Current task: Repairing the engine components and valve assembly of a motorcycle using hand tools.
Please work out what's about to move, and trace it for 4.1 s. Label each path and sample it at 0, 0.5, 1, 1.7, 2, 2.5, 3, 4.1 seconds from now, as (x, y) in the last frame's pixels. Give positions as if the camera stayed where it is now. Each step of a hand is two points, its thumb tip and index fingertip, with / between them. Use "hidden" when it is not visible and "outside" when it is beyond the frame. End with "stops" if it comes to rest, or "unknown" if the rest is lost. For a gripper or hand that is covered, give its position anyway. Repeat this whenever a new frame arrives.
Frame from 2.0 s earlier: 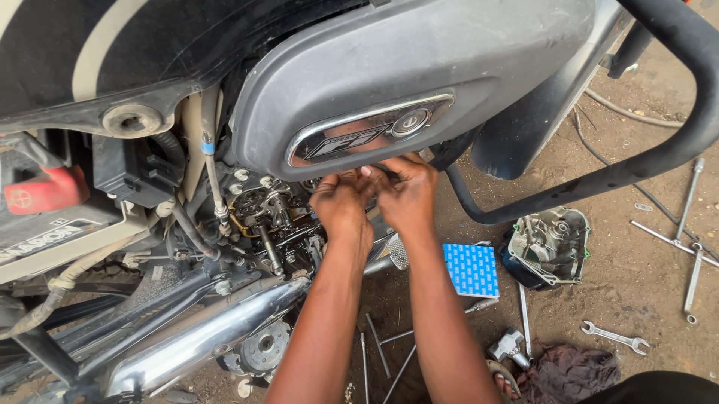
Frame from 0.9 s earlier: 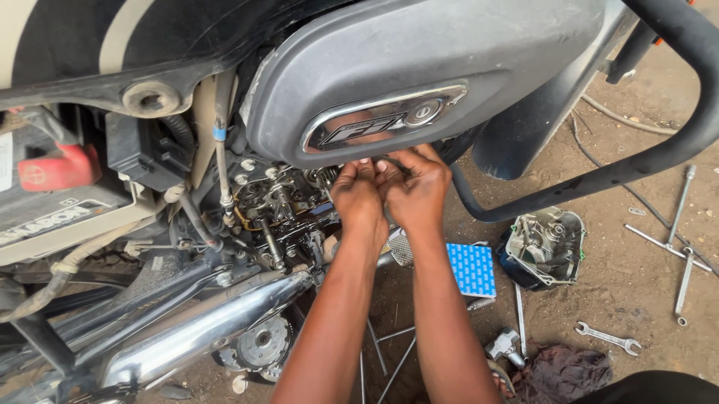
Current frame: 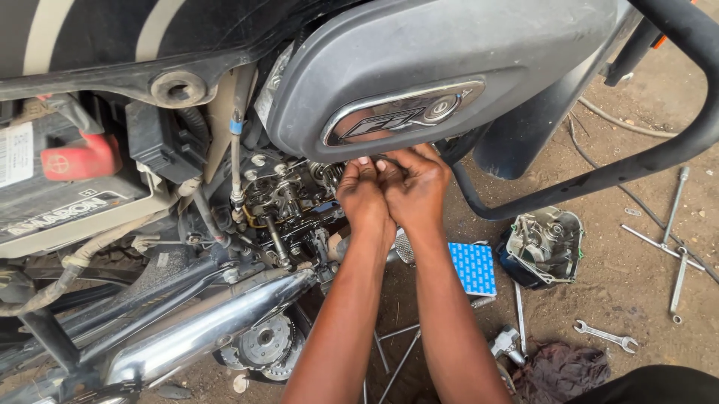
left hand: (359, 157)/(371, 151) (374, 155)/(385, 148) (344, 187)/(357, 191) (322, 359)/(304, 320) (332, 354)/(316, 322) (334, 333)/(318, 305) (320, 338)/(307, 313) (304, 336)/(288, 299)
right hand: (384, 166)/(380, 144) (397, 163)/(394, 140) (374, 167)/(381, 151) (351, 167)/(355, 154) (387, 162)/(397, 150) (376, 164)/(387, 150) (342, 167)/(348, 156) (275, 194)/(277, 189)

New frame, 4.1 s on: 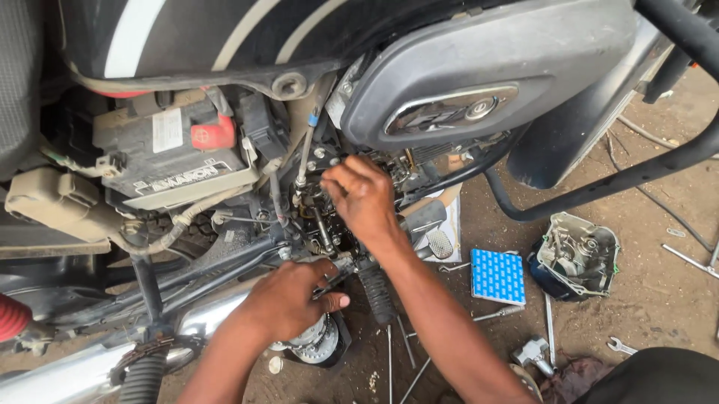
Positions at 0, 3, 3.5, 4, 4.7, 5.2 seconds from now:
flat dark metal scraper blade: hidden hidden hidden hidden (529, 369) (534, 308)

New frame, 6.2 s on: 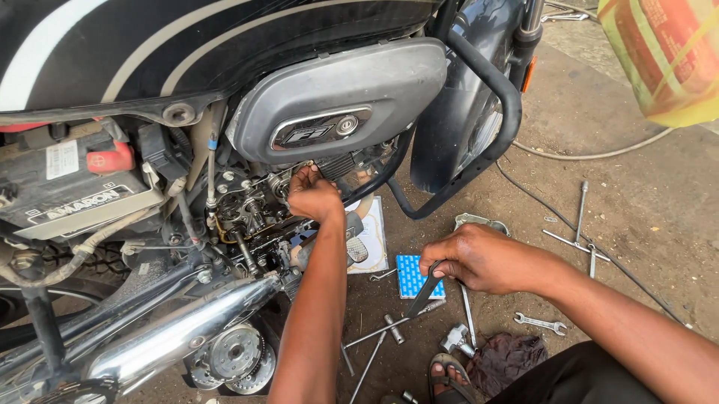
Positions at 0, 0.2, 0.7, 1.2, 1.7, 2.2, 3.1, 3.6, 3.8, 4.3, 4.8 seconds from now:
flat dark metal scraper blade: (424, 293) (427, 293) (434, 297) (458, 316) (444, 318) (444, 312) (447, 293) (343, 241) hidden hidden hidden
left hand: (312, 167)/(315, 169) (313, 167)/(316, 170) (315, 176)/(314, 176) (408, 369)/(416, 375) (325, 203)/(328, 198) (312, 178)/(305, 183) (377, 271)/(365, 260) (340, 264)/(332, 246) (320, 231)/(309, 213) (306, 183)/(316, 161) (315, 182)/(316, 179)
right hand: (434, 278)/(424, 272) (439, 277)/(430, 271) (443, 282)/(432, 275) (463, 301)/(454, 297) (453, 299)/(444, 295) (452, 297)/(439, 288) (470, 284)/(454, 273) (413, 238)/(393, 231) (373, 190)/(351, 178) (340, 177)/(325, 164) (336, 175)/(320, 162)

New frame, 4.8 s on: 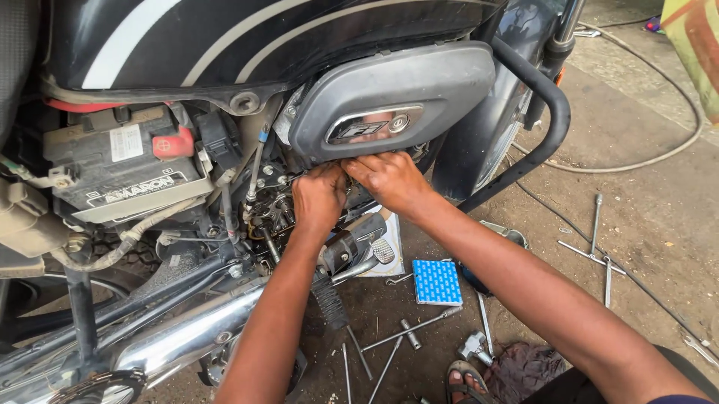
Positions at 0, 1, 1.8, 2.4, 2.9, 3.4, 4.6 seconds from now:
left hand: (338, 181)/(340, 179) (333, 184)/(335, 178) (360, 164)/(361, 156) (358, 158)/(363, 149) (369, 163)/(375, 147) (355, 159)/(365, 156) (362, 160)/(366, 154)
right hand: (361, 174)/(347, 161) (354, 190)/(354, 182) (374, 172)/(367, 160) (370, 176)/(368, 167) (364, 180)/(364, 169) (366, 170)/(363, 162) (367, 169)/(367, 157)

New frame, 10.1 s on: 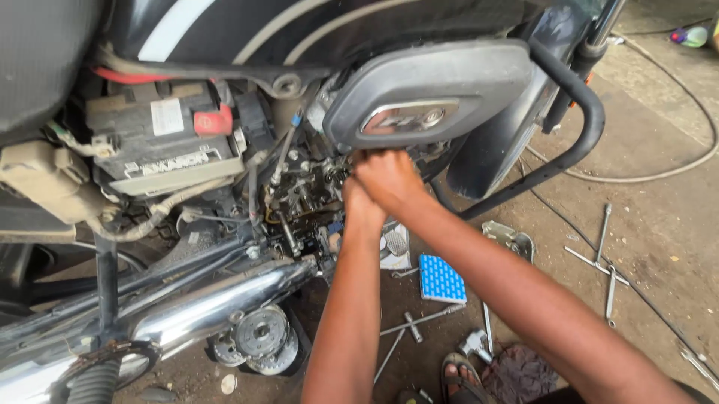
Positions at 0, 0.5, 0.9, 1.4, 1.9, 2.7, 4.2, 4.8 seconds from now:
left hand: (362, 163)/(372, 149) (385, 160)/(390, 153) (381, 162)/(387, 156) (375, 168)/(385, 160) (374, 168)/(382, 165) (367, 165)/(375, 154) stops
right hand: (367, 172)/(365, 157) (390, 166)/(387, 153) (390, 170)/(385, 155) (369, 180)/(371, 175) (382, 181)/(380, 171) (374, 171)/(372, 163) (372, 172)/(373, 164) (372, 167)/(369, 155)

